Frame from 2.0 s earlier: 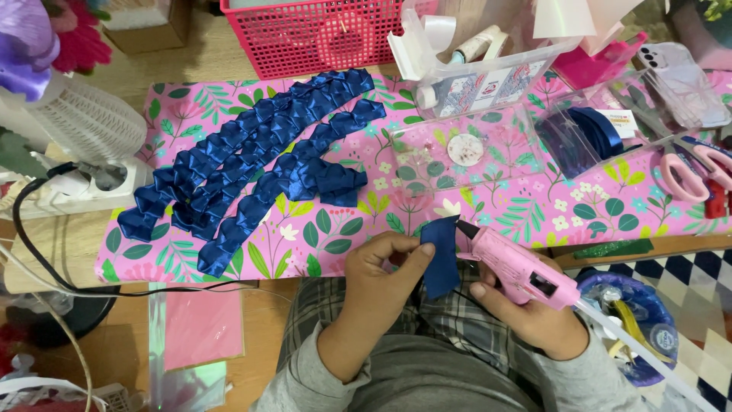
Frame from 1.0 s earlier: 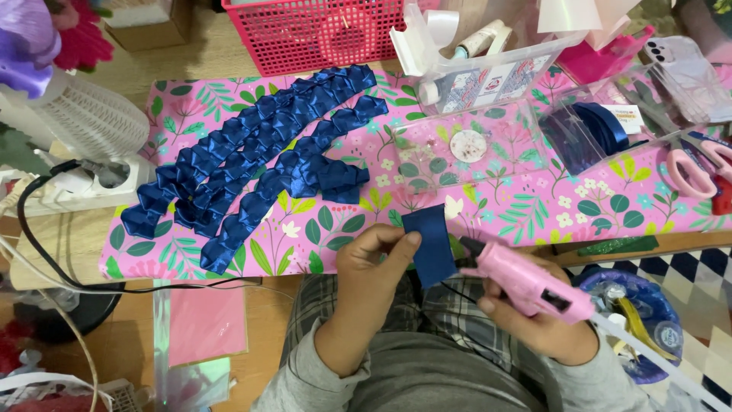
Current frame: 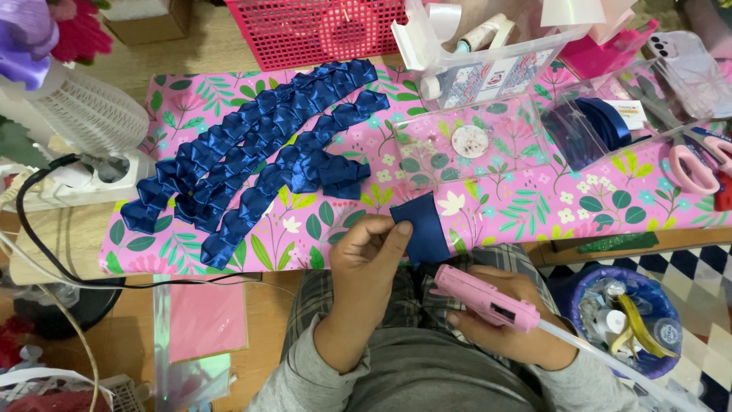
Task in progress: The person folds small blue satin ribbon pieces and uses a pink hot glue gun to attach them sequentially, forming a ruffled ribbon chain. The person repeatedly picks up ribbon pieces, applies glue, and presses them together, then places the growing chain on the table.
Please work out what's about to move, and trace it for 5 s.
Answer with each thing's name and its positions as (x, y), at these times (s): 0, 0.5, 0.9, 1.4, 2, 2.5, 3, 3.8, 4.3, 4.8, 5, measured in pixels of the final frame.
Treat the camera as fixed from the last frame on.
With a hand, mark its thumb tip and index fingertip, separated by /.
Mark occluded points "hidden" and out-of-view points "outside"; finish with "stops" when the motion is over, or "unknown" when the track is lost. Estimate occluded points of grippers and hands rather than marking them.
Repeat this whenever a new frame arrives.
pink hot glue gun: (483, 299) (498, 288) (500, 286) (494, 268) (479, 155) (456, 140) (486, 153) stops
small blue satin ribbon piece: (422, 230) (413, 228) (414, 231) (409, 226) (401, 229) (414, 232) (463, 261) (474, 277) (471, 276) (480, 291) (479, 289)
left hand: (406, 228)/(401, 233) (395, 225)/(393, 233) (399, 229)/(393, 230) (394, 229)/(388, 229) (380, 226)/(379, 227) (393, 227)/(392, 233) (446, 247)/(441, 252) (461, 261)/(461, 246) (464, 268)/(466, 255) (473, 276)/(477, 263) (475, 277)/(480, 269)
right hand: (450, 316)/(439, 286) (461, 307)/(457, 267) (461, 305)/(457, 269) (467, 294)/(484, 297) (473, 193)/(470, 177) (457, 169)/(488, 162) (483, 243)/(477, 222) (493, 256)/(482, 244) (500, 270)/(489, 246) (494, 267)/(487, 258) (494, 267)/(491, 256)

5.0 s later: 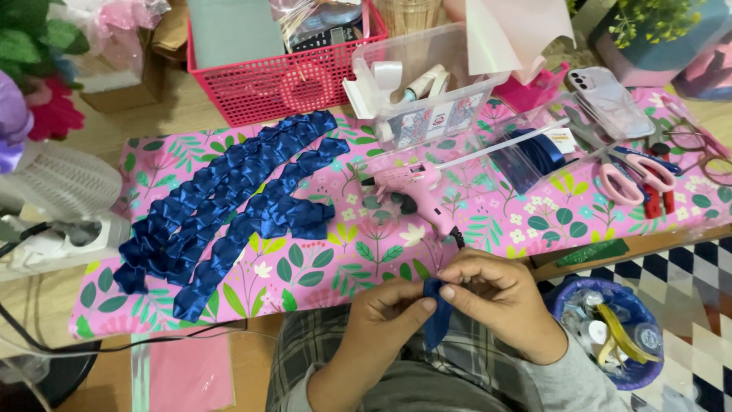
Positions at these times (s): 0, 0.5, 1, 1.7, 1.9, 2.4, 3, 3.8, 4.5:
small blue satin ribbon piece: (436, 312) (443, 316) (438, 316) (430, 318) (429, 321) (421, 329) (419, 333) (431, 307) (422, 314)
left hand: (432, 302)/(436, 293) (439, 301)/(445, 298) (434, 302)/(438, 299) (426, 309)/(428, 306) (427, 309)/(431, 308) (419, 310)/(428, 311) (419, 308)/(432, 306) (427, 311)/(432, 303) (425, 314)/(418, 316)
right hand: (445, 289)/(441, 280) (450, 293)/(445, 282) (447, 294)/(442, 285) (439, 296)/(437, 286) (442, 298)/(438, 286) (443, 307)/(432, 306) (442, 317)/(431, 311) (440, 309)/(438, 297) (435, 312)/(437, 313)

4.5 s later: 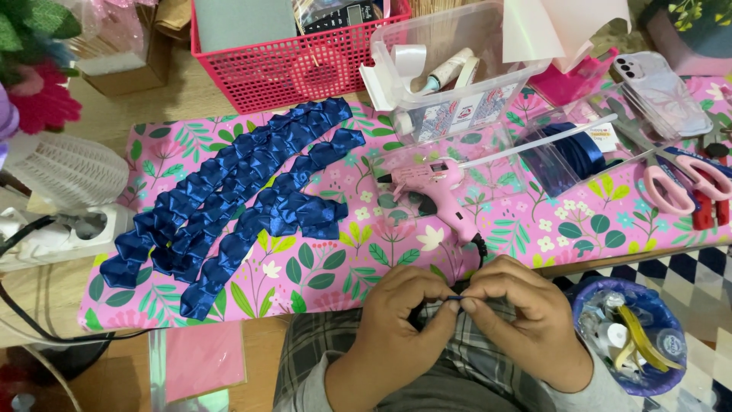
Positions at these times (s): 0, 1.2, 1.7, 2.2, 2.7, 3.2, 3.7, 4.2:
small blue satin ribbon piece: (453, 300) (446, 289) (449, 289) (445, 287) (446, 285) (448, 281) (449, 287) (447, 289)
left hand: (456, 301)/(449, 302) (429, 272)/(427, 288) (436, 279)/(428, 294) (431, 275)/(423, 295) (432, 276)/(424, 291) (440, 282)/(430, 293) (442, 284)/(434, 295) (439, 281)/(427, 300)
right hand: (466, 298)/(469, 300) (469, 308)/(452, 291) (465, 312)/(443, 288) (457, 318)/(443, 296) (455, 318)/(442, 292) (453, 304)/(443, 290) (453, 298)/(462, 307) (501, 300)/(450, 288)

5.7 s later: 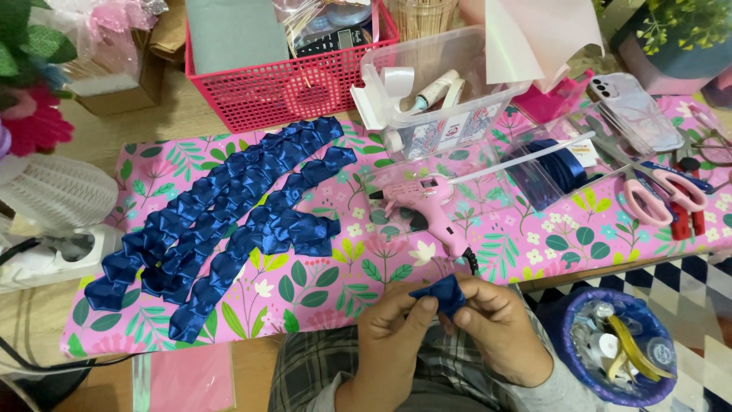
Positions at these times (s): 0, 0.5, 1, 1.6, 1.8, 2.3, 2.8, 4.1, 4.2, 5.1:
pink hot glue gun: (422, 197) (422, 197) (422, 197) (422, 197) (422, 197) (422, 197) (422, 197) (422, 197) (422, 197) (405, 182)
small blue satin ribbon piece: (441, 294) (443, 296) (448, 296) (455, 290) (458, 288) (319, 215) (299, 200) stops
small blue satin ribbon piece: hidden hidden hidden hidden hidden hidden hidden (450, 262) (426, 271) (396, 272)
left hand: (433, 298)/(441, 305) (436, 302)/(445, 300) (434, 299)/(438, 296) (435, 298)/(436, 274) (433, 294)/(435, 286) (301, 229)/(299, 220) (283, 222)/(263, 200) (434, 290)/(424, 256) (427, 279)/(417, 287) (383, 265)/(385, 255)
right hand: (459, 315)/(446, 300) (458, 307)/(451, 308) (459, 305)/(462, 317) (469, 296)/(475, 314) (475, 291)/(483, 313) (564, 235)/(567, 212) (550, 146)/(563, 147) (461, 266)/(466, 271) (437, 273)/(441, 279) (418, 215)/(438, 201)

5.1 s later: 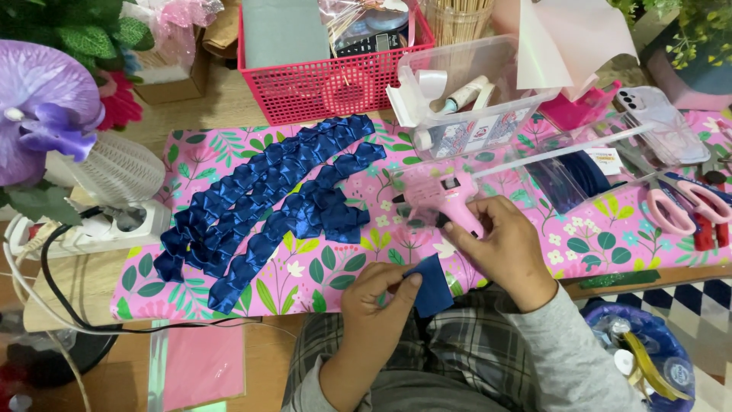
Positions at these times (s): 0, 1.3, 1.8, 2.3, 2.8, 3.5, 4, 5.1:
pink hot glue gun: (444, 197) (520, 322) (511, 323) (512, 317) (527, 309) (534, 305) (535, 325) (494, 342)
small blue satin ribbon piece: (430, 286) (453, 297) (451, 300) (454, 301) (448, 299) (447, 299) (430, 278) (428, 275)
left hand: (417, 278)/(419, 269) (442, 286)/(439, 301) (442, 289)/(438, 308) (445, 290)/(442, 303) (436, 286)/(432, 301) (434, 286)/(431, 303) (416, 270)/(401, 300) (412, 269)/(408, 294)
right hand: (449, 229)/(471, 217) (479, 325)/(477, 313) (456, 331)/(474, 322) (460, 320)/(483, 323) (473, 316)/(494, 318) (480, 308)/(509, 321) (480, 327)/(498, 328) (452, 345)/(476, 347)

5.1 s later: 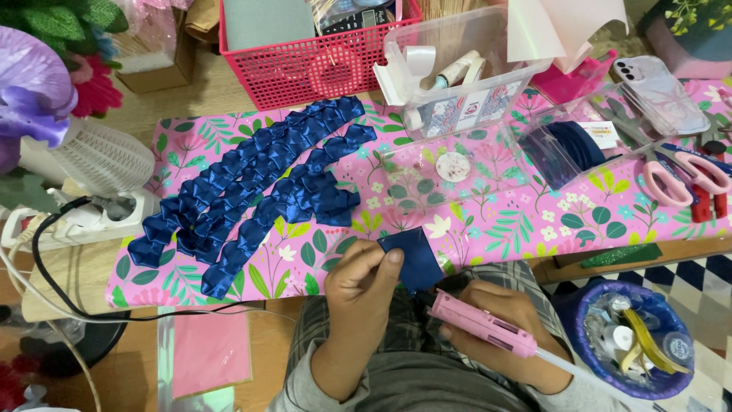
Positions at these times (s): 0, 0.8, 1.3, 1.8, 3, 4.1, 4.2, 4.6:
pink hot glue gun: (480, 324) (494, 312) (488, 278) (449, 176) (440, 169) stops
small blue satin ribbon piece: (414, 259) (405, 260) (403, 264) (390, 261) (458, 279) (447, 288) (448, 287) (459, 295)
left hand: (397, 253)/(394, 279) (391, 255)/(389, 274) (387, 253)/(382, 276) (373, 255)/(375, 274) (445, 268)/(449, 282) (447, 280)/(448, 270) (446, 280)/(448, 269) (453, 286)/(453, 278)
right hand: (440, 328)/(464, 329) (450, 314)/(474, 319) (460, 303)/(464, 260) (461, 204)/(471, 190) (472, 255)/(473, 240) (459, 278)/(451, 264) (459, 279)/(451, 264) (491, 273)/(486, 243)

